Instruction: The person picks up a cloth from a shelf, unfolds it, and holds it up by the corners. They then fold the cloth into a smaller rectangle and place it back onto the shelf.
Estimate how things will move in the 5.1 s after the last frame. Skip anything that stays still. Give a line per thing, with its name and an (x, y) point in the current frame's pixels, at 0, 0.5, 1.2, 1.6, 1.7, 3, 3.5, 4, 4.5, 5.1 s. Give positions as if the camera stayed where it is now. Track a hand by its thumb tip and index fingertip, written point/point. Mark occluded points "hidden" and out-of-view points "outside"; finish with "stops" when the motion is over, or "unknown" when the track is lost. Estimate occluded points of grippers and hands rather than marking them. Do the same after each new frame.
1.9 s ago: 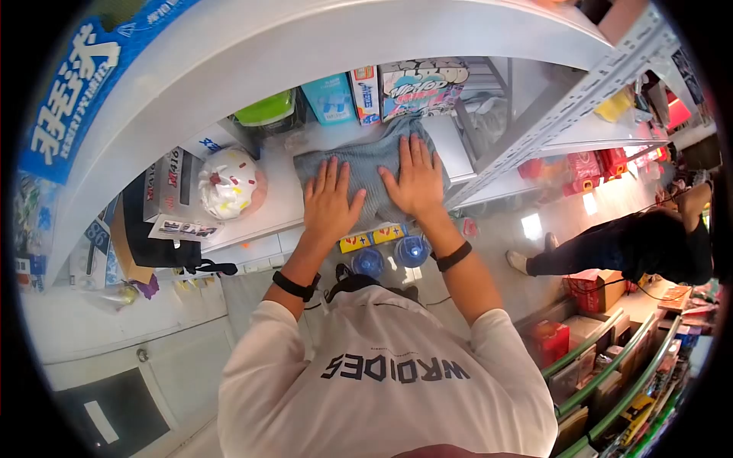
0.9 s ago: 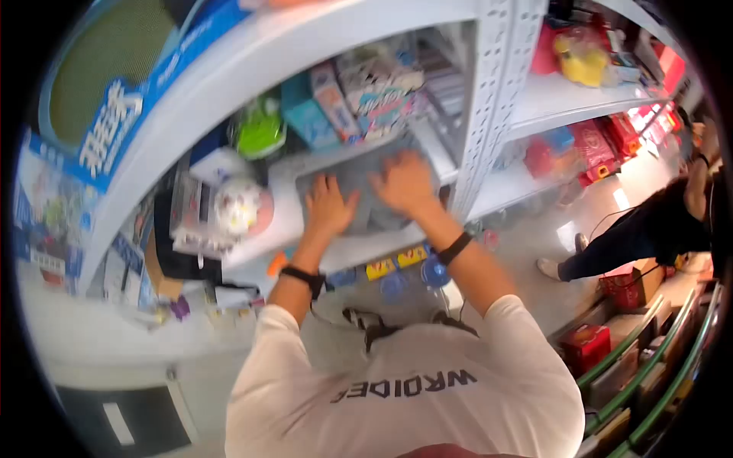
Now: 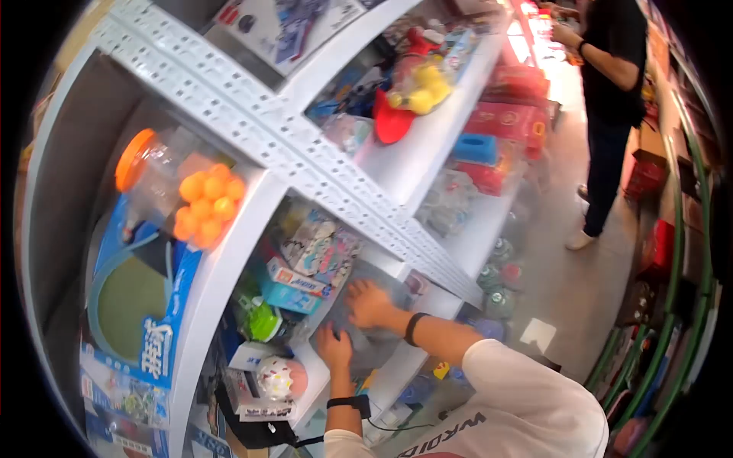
right hand: (351, 314)/(350, 295) (350, 314)/(349, 291) (350, 317)/(347, 291) (348, 312)/(347, 280) (352, 314)/(347, 281) (352, 302)/(355, 273) (349, 301)/(350, 269) (358, 308)/(357, 278) (354, 306)/(353, 276) (348, 301)/(350, 271)

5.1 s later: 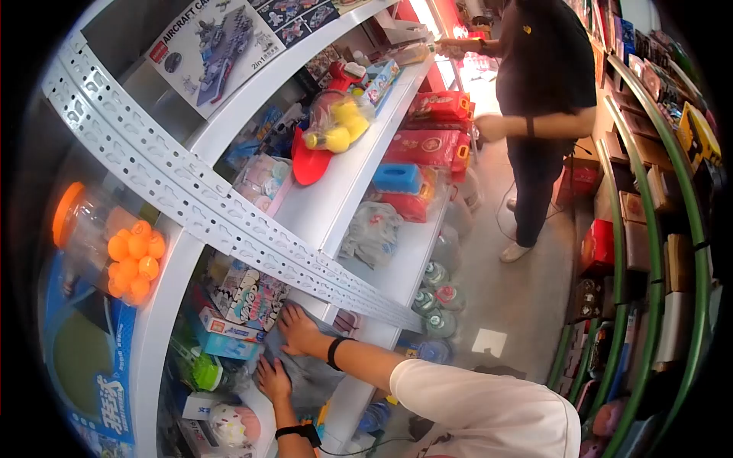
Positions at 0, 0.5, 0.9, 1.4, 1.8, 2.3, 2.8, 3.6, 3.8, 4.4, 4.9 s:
gray-blue cloth: (302, 365) (300, 367) (303, 369) (305, 371) (313, 377) (309, 372) (300, 363) (297, 364) (300, 363) (296, 367) (294, 369)
left hand: (277, 358)/(261, 353) (282, 358)/(264, 353) (277, 356)/(263, 352) (278, 358)/(263, 351) (292, 367)/(277, 359) (289, 364)/(272, 354) (283, 357)/(265, 349) (280, 357)/(265, 349) (278, 359)/(268, 351) (273, 377)/(264, 372) (274, 403)/(266, 404)

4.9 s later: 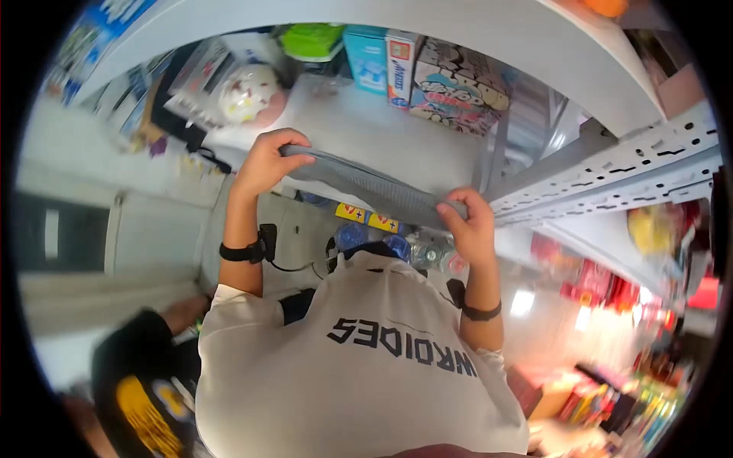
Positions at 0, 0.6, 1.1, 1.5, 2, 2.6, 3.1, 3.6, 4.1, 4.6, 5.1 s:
gray-blue cloth: (372, 190) (450, 296) (421, 345) (447, 368) (449, 363) (528, 366) (506, 376) (438, 376) (376, 382) (332, 360) (289, 326)
left hand: (309, 163)/(302, 150) (354, 283)/(352, 267) (366, 353)/(366, 344) (400, 364)/(397, 359) (401, 359)/(399, 354) (485, 386)/(481, 379) (462, 401)/(454, 395) (401, 418)/(394, 415) (353, 411)/(351, 407) (296, 377)/(291, 370) (258, 334)/(254, 329)
right hand: (436, 205)/(447, 198) (527, 275)/(533, 270) (482, 320)/(479, 314) (492, 349)/(491, 345) (505, 352)/(502, 347) (571, 341)/(570, 334) (545, 340)/(545, 336) (475, 317)/(472, 313) (391, 345)/(379, 342) (298, 359)/(295, 360) (256, 323)/(250, 317)

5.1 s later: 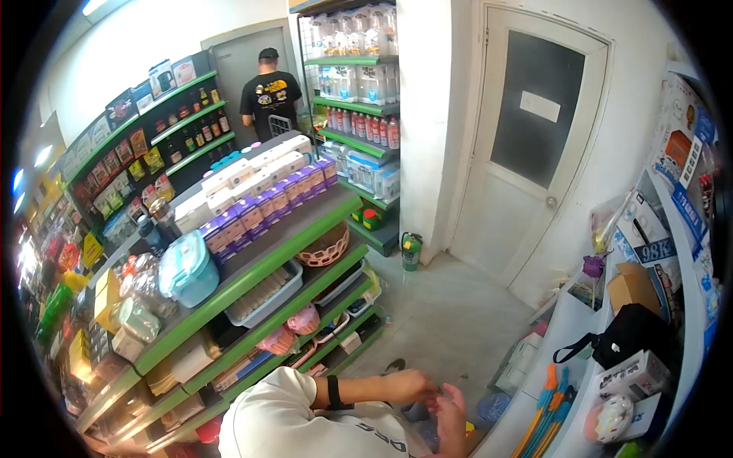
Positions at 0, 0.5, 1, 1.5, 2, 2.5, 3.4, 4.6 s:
gray-blue cloth: (425, 426) (484, 314) (492, 279) (517, 294) (531, 326) (478, 408) outside hidden
left hand: (428, 394)/(433, 388) (468, 308)/(475, 306) (491, 261)/(498, 262) (516, 270)/(525, 273) (532, 300)/(537, 303) (500, 380)/(503, 385) outside unknown
right hand: (439, 394)/(442, 383) (490, 354)/(492, 352) (494, 306)/(497, 298) (504, 320)/(504, 317) (517, 348)/(522, 350) (449, 432)/(455, 433) outside unknown

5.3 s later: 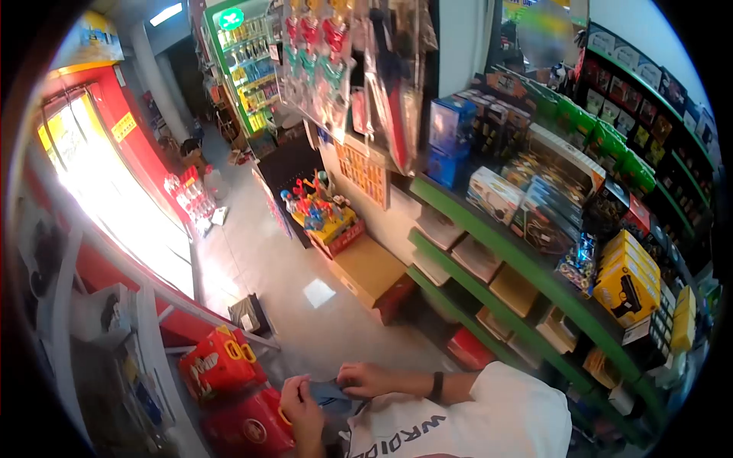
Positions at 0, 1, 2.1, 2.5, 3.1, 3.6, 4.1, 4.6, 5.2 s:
gray-blue cloth: (331, 398) (258, 309) (251, 233) (227, 230) (199, 233) (197, 241) (194, 266) (224, 343) (300, 444)
left hand: (304, 380)/(306, 376) (249, 302)/(244, 297) (244, 223)/(244, 221) (215, 228)/(215, 228) (188, 231)/(187, 230) (183, 240)/(181, 242) (185, 277)/(181, 278) (215, 362)/(212, 366) outside
right hand: (348, 386)/(343, 380) (260, 300)/(260, 297) (257, 236)/(254, 232) (236, 237)/(239, 234) (210, 239)/(213, 235) (214, 247)/(214, 245) (207, 256)/(205, 255) (233, 317)/(225, 317) (291, 420)/(285, 421)

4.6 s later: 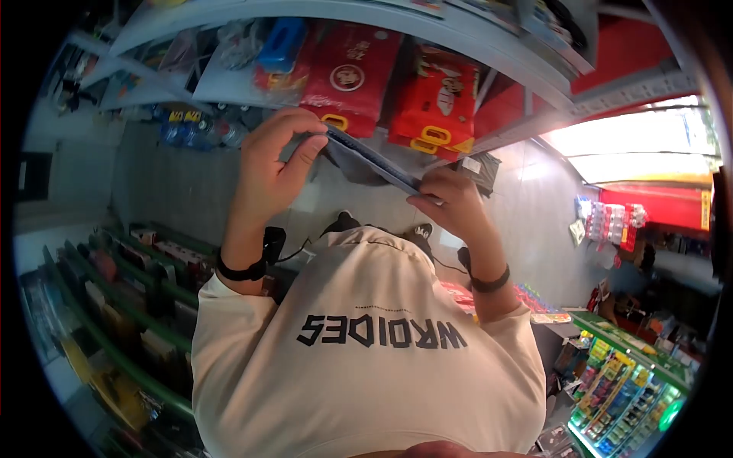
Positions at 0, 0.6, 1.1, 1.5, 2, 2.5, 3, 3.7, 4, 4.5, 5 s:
gray-blue cloth: (369, 164) (192, 153) (153, 158) (133, 180) (105, 196) (96, 195) (76, 175) (103, 161) (107, 174) (50, 159) (138, 183)
left hand: (323, 137)/(320, 127) (137, 142)/(138, 137) (109, 192)/(107, 187) (98, 224)/(96, 221) (90, 244)/(89, 241) (86, 245)/(85, 242) (68, 220)/(68, 219) (100, 210)/(101, 205) (95, 206)/(96, 205) (42, 195)/(41, 192) (126, 215)/(128, 214)
right hand: (414, 198)/(425, 188) (246, 153)/(251, 145) (201, 119)/(200, 113) (176, 123)/(175, 118) (116, 137)/(114, 136) (113, 136)/(113, 136) (85, 127)/(85, 126) (134, 125)/(133, 127) (119, 130)/(122, 130) (57, 117)/(58, 115) (144, 142)/(147, 144)

